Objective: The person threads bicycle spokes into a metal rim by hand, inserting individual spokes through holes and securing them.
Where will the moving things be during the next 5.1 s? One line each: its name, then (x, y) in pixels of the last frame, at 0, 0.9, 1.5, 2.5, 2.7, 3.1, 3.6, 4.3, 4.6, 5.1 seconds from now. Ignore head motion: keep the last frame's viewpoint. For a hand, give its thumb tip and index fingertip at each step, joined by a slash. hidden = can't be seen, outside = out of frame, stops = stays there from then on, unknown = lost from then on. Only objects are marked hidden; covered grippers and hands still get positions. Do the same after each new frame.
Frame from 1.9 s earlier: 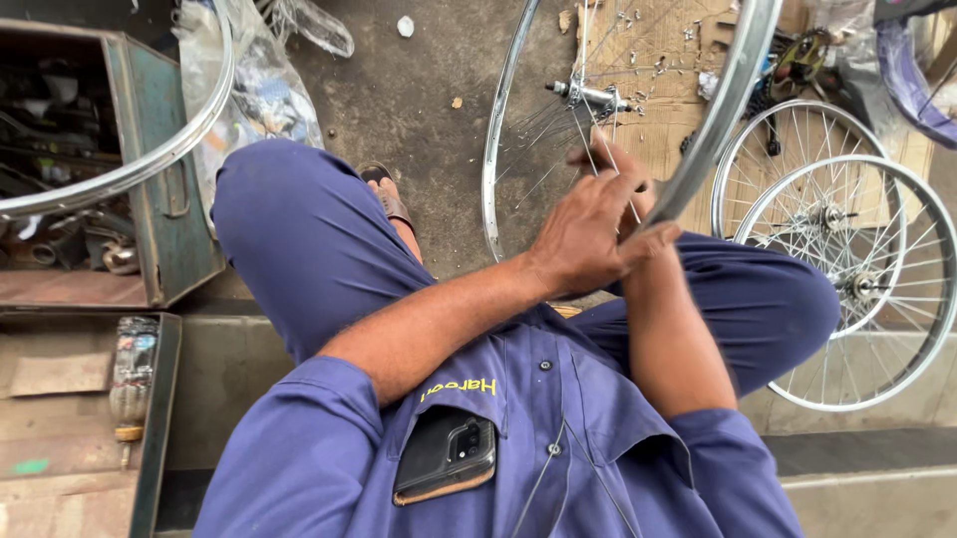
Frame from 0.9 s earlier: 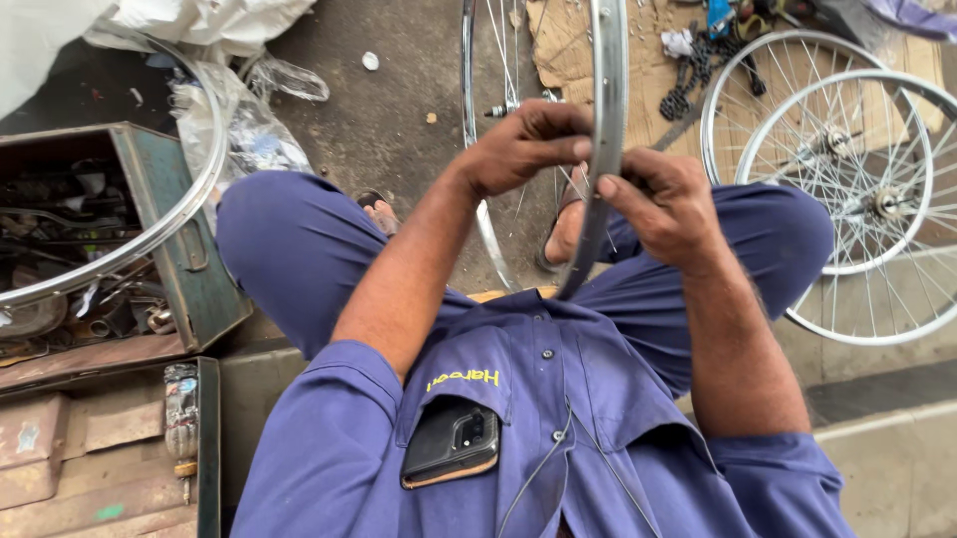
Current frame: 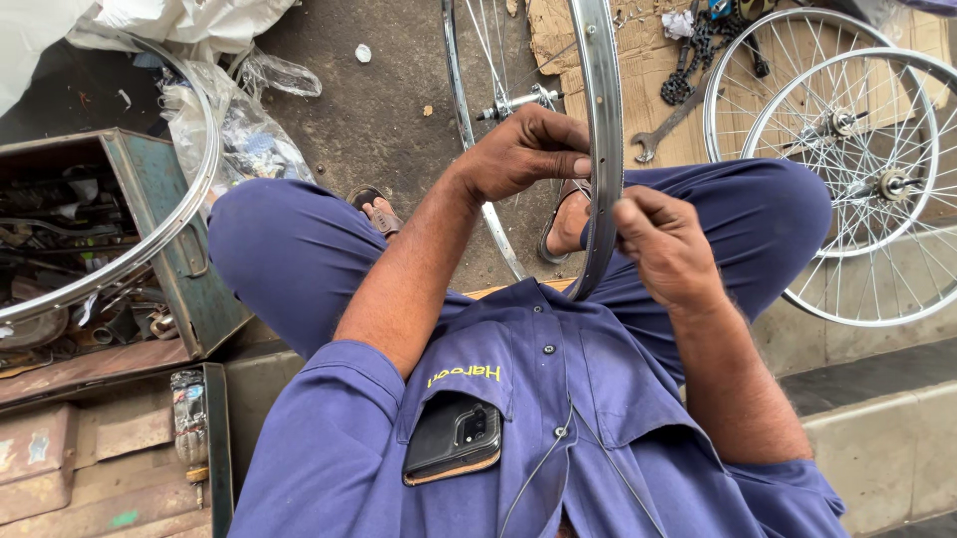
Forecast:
small metal spoke nipple: hidden (638, 207) (609, 149) hidden hidden hidden (598, 141) hidden hidden hidden
left hand: (588, 168)/(603, 162) (586, 161)/(598, 157) (586, 156)/(599, 154) (589, 143)/(615, 136) (587, 139)/(616, 132) (588, 141)/(617, 131) (587, 142)/(613, 132) (587, 134)/(609, 127) (607, 95)/(617, 95) (604, 167)/(619, 163)
right hand: (616, 203)/(601, 202) (654, 207)/(648, 195) (619, 152)/(622, 141) (609, 162)/(609, 138) (603, 164)/(605, 143) (608, 166)/(607, 134) (634, 168)/(636, 143) (573, 243)/(569, 240) (582, 243)/(577, 242) (599, 225)/(588, 224)

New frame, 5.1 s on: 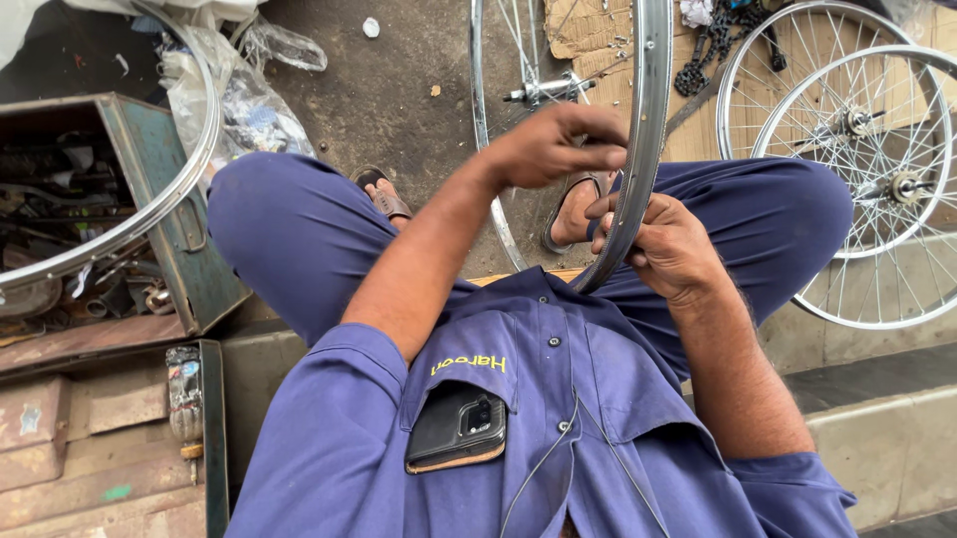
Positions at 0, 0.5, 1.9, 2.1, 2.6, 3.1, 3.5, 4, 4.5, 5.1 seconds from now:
partly laced silver bicycle wheel: (568, 87) (561, 82) (554, 84) (555, 84) (556, 81) (553, 83) (550, 86) (543, 88) (544, 90) (559, 82)
small metal spoke nipple: hidden (652, 192) (619, 173) (621, 169) hidden hidden hidden hidden hidden hidden
left hand: (619, 156)/(634, 152) (610, 176)/(628, 167) (616, 159)/(644, 119) (613, 163)/(642, 108) (614, 166)/(643, 102) (611, 158)/(641, 108) (608, 167)/(640, 116) (593, 162)/(625, 119) (600, 172)/(629, 120) (614, 136)/(645, 84)
right hand: (611, 216)/(599, 214) (667, 194)/(663, 180) (631, 180)/(633, 163) (629, 179)/(635, 157) (633, 170)/(636, 163) (629, 170)/(629, 164) (621, 173)/(630, 157) (617, 181)/(618, 167) (613, 175)/(617, 162) (625, 131)/(634, 118)

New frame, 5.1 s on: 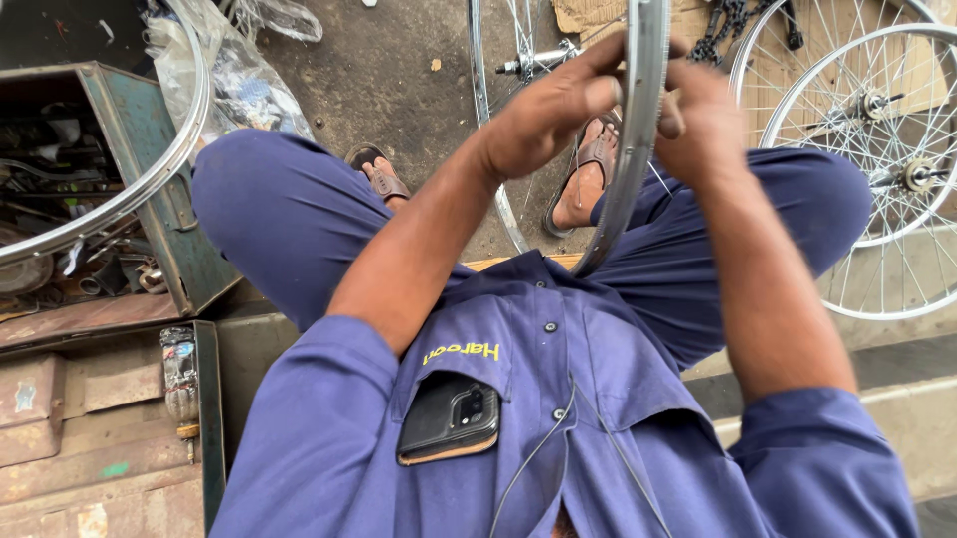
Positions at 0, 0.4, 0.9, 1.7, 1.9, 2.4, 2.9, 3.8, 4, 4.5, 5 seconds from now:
partly laced silver bicycle wheel: (571, 57) (568, 64) (560, 49) (536, 49) (546, 38) (532, 22) (537, 17) (566, 25) (587, 22) (625, 35) (608, 54)
left hand: (628, 120)/(664, 64) (607, 22)/(607, 27) (615, 18)/(612, 20) (511, 37)/(512, 42) (521, 126)/(503, 116) (659, 145)/(620, 107) (666, 145)/(631, 97) (662, 155)/(624, 80) (696, 158)/(665, 90) (670, 78)/(684, 71) (666, 118)/(687, 108)
right hand: (638, 112)/(648, 98) (684, 13)/(662, 24) (545, 82)/(556, 77) outside (562, 37)/outside (567, 38)/(560, 48) (503, 56)/(511, 55) (575, 95)/(557, 98) (615, 84)/(583, 111) (704, 169)/(688, 193) (685, 173)/(684, 186)

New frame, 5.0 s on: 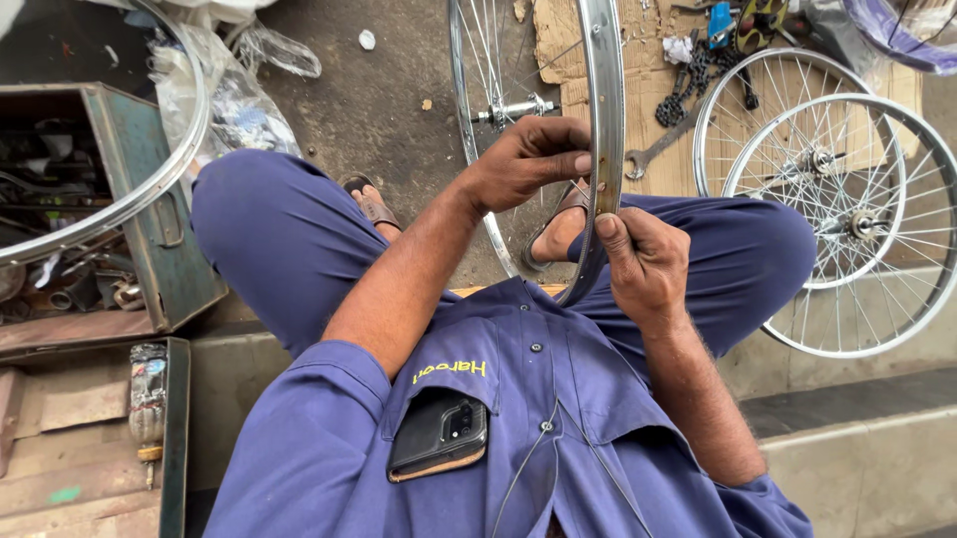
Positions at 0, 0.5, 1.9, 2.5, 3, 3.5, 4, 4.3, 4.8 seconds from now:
small metal spoke nipple: hidden (619, 244) hidden hidden hidden hidden (603, 167) hidden hidden
right hand: (599, 214)/(602, 226) (633, 248)/(634, 218) (608, 169)/(612, 164) (613, 166)/(619, 156) (605, 169)/(615, 158) (609, 189)/(612, 154) (606, 194)/(618, 156) (602, 194)/(607, 163) (600, 196)/(606, 163)

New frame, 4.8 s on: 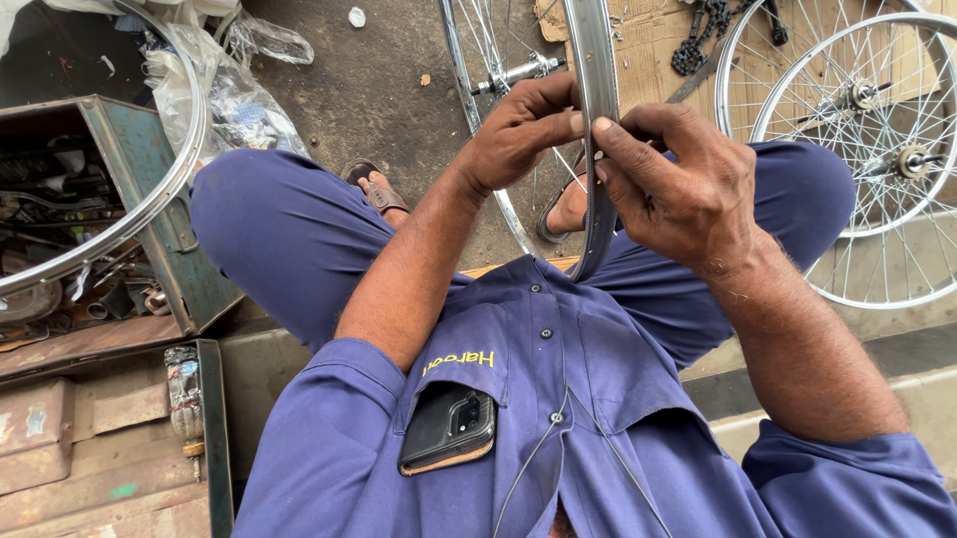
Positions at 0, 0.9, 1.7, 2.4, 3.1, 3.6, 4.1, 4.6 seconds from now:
partly laced silver bicycle wheel: (531, 70) (547, 46) (566, 133) (574, 120) (539, 124) (541, 139) (527, 149) (524, 150)
left hand: (583, 117)/(611, 104) (591, 118)/(616, 91) (535, 147)/(547, 137) (539, 141)/(554, 105) (572, 86)/(571, 61) (591, 194)/(613, 183) stops
right hand: (598, 157)/(598, 121) (619, 168)/(622, 123) (750, 332)/(760, 330) (697, 305)/(701, 305) (620, 258)/(590, 251) (638, 269)/(613, 267) (639, 268)/(633, 255) (622, 201)/(626, 195)

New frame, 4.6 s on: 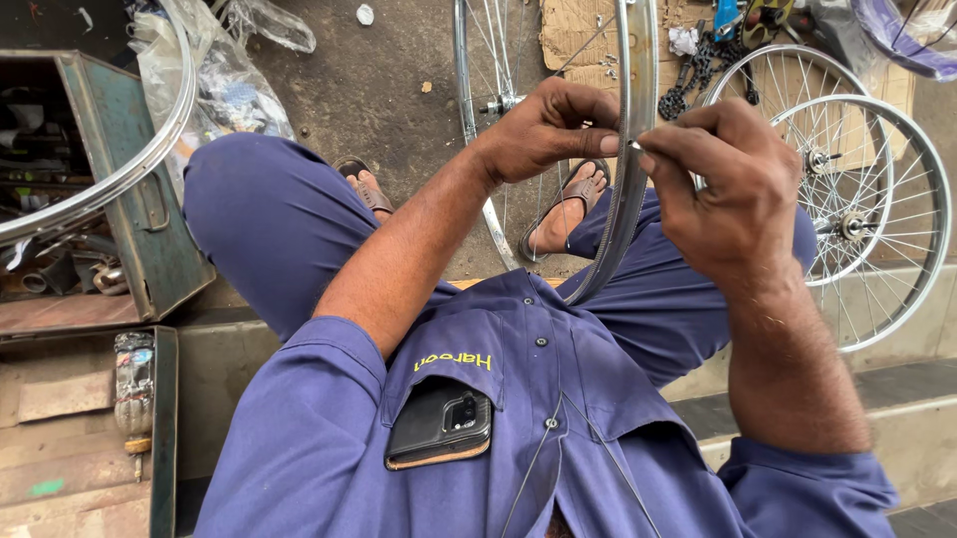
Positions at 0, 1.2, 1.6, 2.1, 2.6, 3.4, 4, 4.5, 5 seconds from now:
left hand: (611, 144)/(628, 137) (608, 143)/(631, 133) (613, 143)/(635, 133) (609, 129)/(630, 70) (614, 129)/(640, 75) (606, 126)/(628, 80) (613, 138)/(628, 129) (611, 131)/(629, 111) (604, 131)/(629, 115)
right hand: (650, 145)/(655, 138) (637, 141)/(643, 140) (640, 136)/(640, 136) (633, 147)/(641, 132) (636, 149)/(644, 129) (623, 148)/(629, 125) (524, 122)/(529, 117) (504, 116)/(517, 94) (607, 74)/(577, 83)

